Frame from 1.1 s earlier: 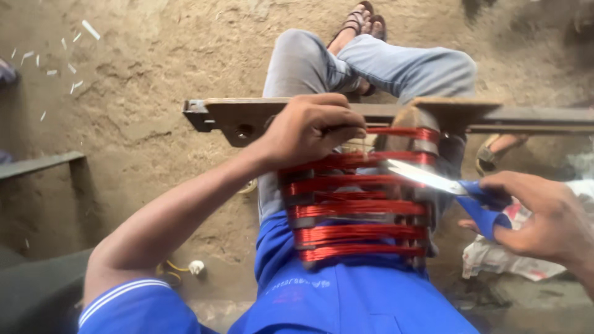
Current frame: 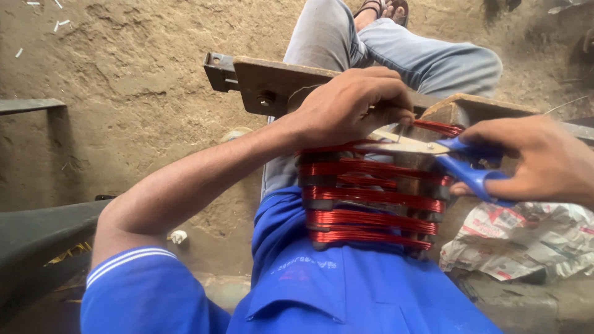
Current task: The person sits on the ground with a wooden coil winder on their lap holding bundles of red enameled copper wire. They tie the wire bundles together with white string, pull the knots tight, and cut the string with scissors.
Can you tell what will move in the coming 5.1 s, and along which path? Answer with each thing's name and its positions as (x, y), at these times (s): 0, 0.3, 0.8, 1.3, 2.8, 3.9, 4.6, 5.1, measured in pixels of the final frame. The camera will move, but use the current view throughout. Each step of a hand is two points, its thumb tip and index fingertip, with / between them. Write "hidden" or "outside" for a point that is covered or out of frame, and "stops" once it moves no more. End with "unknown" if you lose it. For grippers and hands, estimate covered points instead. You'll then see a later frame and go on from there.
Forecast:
blue-handled scissors: (444, 151) (442, 149) (534, 214) hidden hidden hidden hidden hidden
white string: (400, 133) (398, 133) (393, 108) (381, 114) (416, 121) (397, 112) (388, 108) (388, 119)
left hand: (406, 118)/(402, 109) (407, 119)/(403, 108) (403, 96)/(396, 89) (387, 100)/(383, 97) (368, 113)/(367, 70) (372, 177)/(386, 161) (372, 194)/(391, 171) (373, 192)/(390, 176)
right hand: (459, 193)/(460, 148) (456, 190)/(457, 150) (519, 235)/(510, 208) (413, 250)/(418, 230) (427, 165)/(429, 153) (398, 175)/(392, 158) (395, 168)/(382, 166) (394, 197)/(380, 173)

